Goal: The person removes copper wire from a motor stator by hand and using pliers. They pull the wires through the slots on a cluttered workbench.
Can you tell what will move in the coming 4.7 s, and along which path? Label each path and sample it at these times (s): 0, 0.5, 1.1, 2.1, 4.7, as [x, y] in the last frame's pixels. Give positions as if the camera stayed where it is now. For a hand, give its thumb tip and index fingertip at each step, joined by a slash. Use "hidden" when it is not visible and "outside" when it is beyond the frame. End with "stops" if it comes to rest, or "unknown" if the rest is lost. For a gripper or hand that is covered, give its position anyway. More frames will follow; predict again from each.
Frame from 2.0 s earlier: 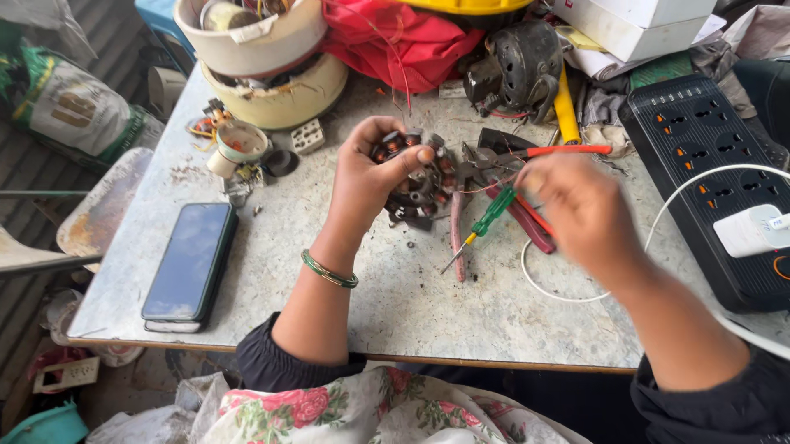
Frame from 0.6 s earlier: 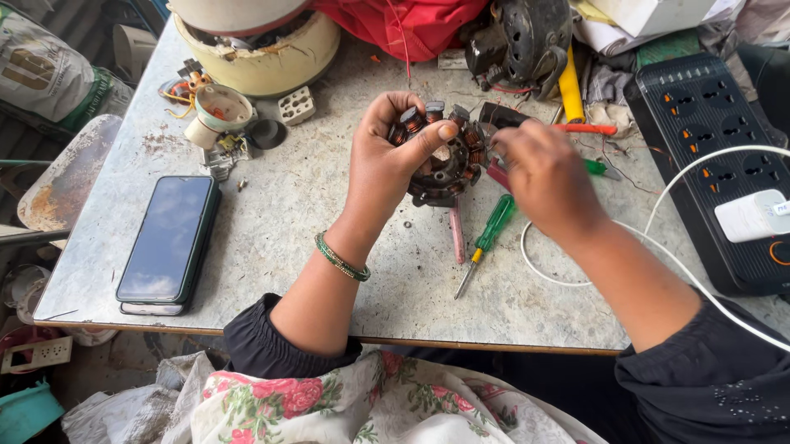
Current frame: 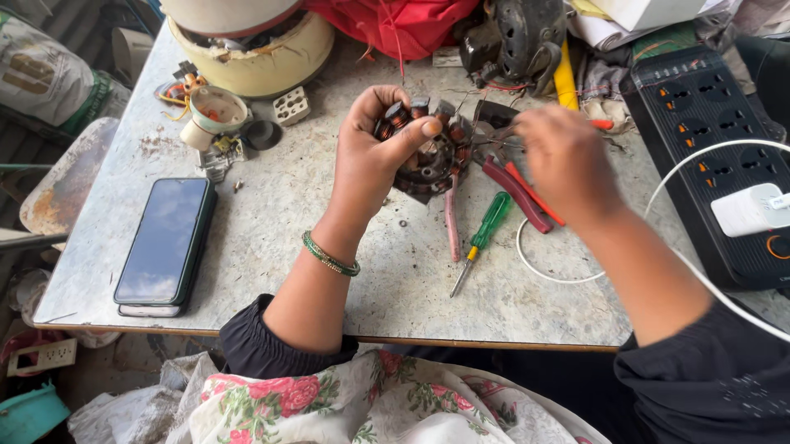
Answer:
thin copper wire strand: [496, 137] [475, 151] [478, 147] [471, 144] [476, 174]
left hand: [434, 124]/[410, 108] [420, 117]/[400, 112] stops
right hand: [522, 127]/[519, 119] [474, 171]/[473, 143] [496, 150]/[485, 144] [477, 169]/[475, 147] [494, 187]/[489, 183]

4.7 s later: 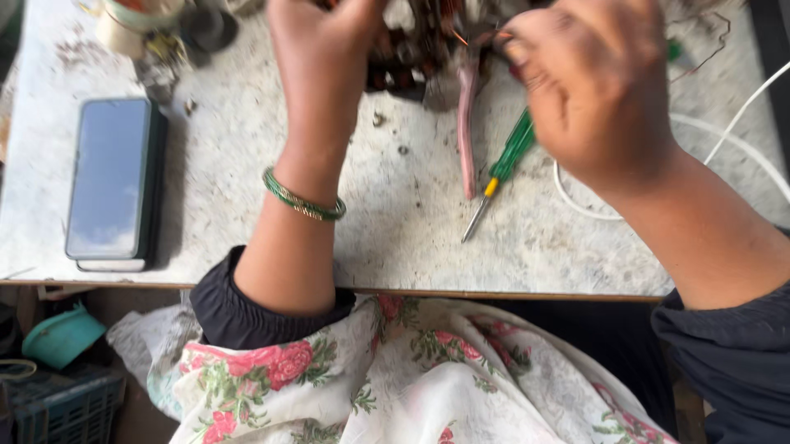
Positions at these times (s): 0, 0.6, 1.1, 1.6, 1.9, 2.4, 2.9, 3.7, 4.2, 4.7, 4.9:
thin copper wire strand: [500, 37] [655, 34] outside [693, 16] outside [753, 1] [720, 26] outside outside outside outside
right hand: [526, 58]/[520, 51] [487, 89]/[478, 67] outside [475, 56]/[471, 28] outside [529, 64]/[511, 41] [507, 83]/[482, 70] [527, 43]/[509, 32] [558, 10]/outside [487, 100]/[468, 79] [524, 25]/outside

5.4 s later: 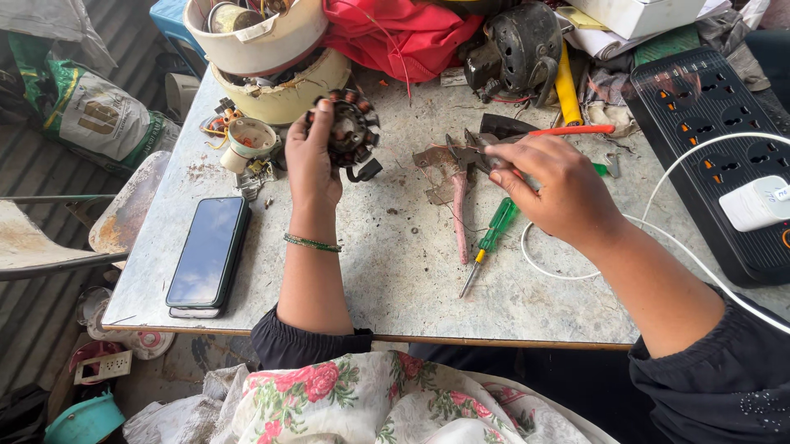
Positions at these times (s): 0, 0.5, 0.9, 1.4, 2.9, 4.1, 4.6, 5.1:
round motor stator with copper coils: [344, 128] [393, 163] [408, 159] stops
thin copper wire strand: [654, 99] [642, 94] [538, 89] [531, 62] [460, 106] [510, 145] [536, 140] [538, 131]
left hand: [316, 104]/[323, 103] [394, 137]/[372, 141] [469, 182]/[469, 136] [465, 146]/[483, 129] [344, 80]/[365, 84] [468, 128]/[483, 113] [504, 163]/[528, 150] [519, 163]/[513, 181]
right hand: [494, 178]/[490, 150] [498, 156]/[501, 142] [562, 107]/[565, 102] [586, 105]/[604, 86] [540, 149]/[529, 126] [542, 132]/[537, 132] [541, 129]/[538, 122] [551, 115]/[550, 111]

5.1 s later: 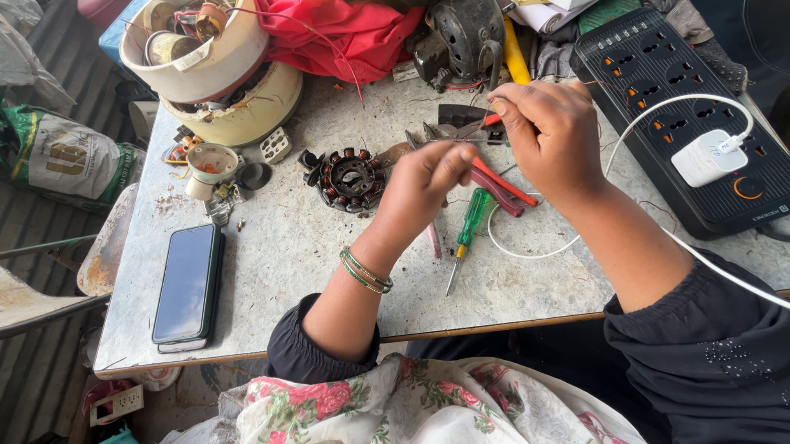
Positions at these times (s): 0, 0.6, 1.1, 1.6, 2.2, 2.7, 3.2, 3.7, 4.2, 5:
thin copper wire strand: [485, 121] [435, 150] [435, 151] [447, 158] [458, 137] [422, 150] [427, 146] [467, 134] [480, 141] [483, 145]
white charging cable: [607, 170] [607, 170] [607, 170] [607, 170] [607, 170] [607, 170] [607, 170] [558, 180] [599, 159] [566, 179]
left hand: [472, 155]/[472, 172] [411, 120]/[419, 134] [419, 121]/[443, 131] [459, 178]/[470, 161] [427, 129]/[448, 136] [363, 116]/[385, 111] [402, 115]/[404, 115] [408, 141]/[408, 136] [425, 139]/[415, 139] [441, 142]/[426, 162]
right hand: [494, 104]/[493, 100] [440, 185]/[436, 172] [440, 195]/[439, 187] [453, 160]/[445, 138] [470, 122]/[475, 110] [436, 182]/[425, 164] [442, 176]/[444, 160] [514, 99]/[511, 89] [555, 106]/[547, 102] [571, 140]/[588, 104]

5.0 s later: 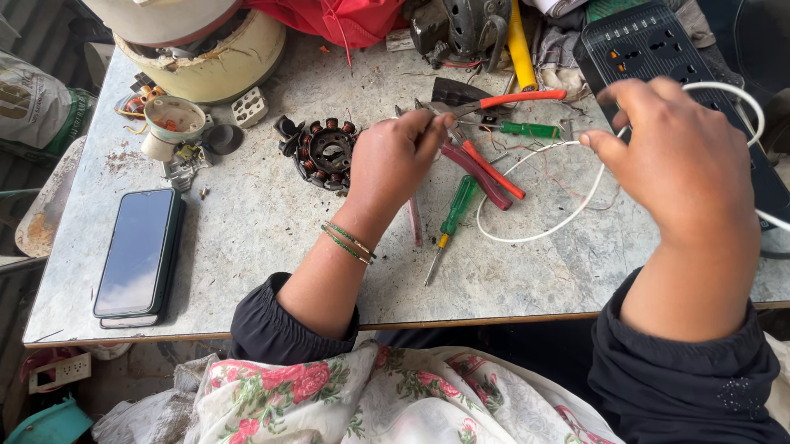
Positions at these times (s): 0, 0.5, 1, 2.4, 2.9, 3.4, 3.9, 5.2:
thin copper wire strand: [494, 127] [442, 121] [417, 85] [448, 118] [475, 108] [469, 117] [470, 108] [477, 131]
white charging cable: [601, 170] [585, 173] [622, 182] stops
left hand: [450, 118]/[429, 139] [392, 75]/[411, 103] [342, 67]/[359, 105] [430, 97]/[449, 104] [467, 121]/[486, 130] [489, 159]/[497, 124] [478, 129]/[487, 141] [472, 140]/[475, 119]
right hand: [588, 131]/[612, 93] [493, 213]/[502, 207] [550, 114]/[553, 57] [465, 135]/[455, 130] [492, 103]/[489, 100] [476, 109]/[479, 96] [483, 98]/[475, 88] [444, 152]/[442, 90]

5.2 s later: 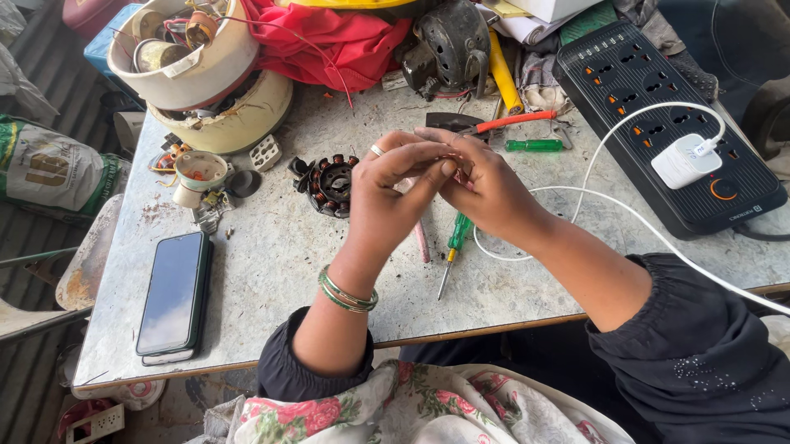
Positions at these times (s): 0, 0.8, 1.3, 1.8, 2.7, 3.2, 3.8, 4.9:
thin copper wire strand: [456, 162] [427, 148] [443, 164] [426, 156] [369, 121] [453, 160] [304, 130] [375, 154]
left hand: [452, 170]/[451, 153] [416, 140]/[415, 131] [450, 192]/[445, 130] [428, 172]/[422, 162] [281, 126]/[306, 134] [401, 139]/[417, 156] [215, 146]/[235, 146] [396, 141]/[359, 128]
right hand: [430, 182]/[422, 129] [439, 167]/[442, 147] [447, 172]/[444, 152] [438, 177]/[435, 143] [434, 211]/[444, 125] [429, 169]/[421, 143] [438, 185]/[449, 189] [428, 210]/[415, 162]

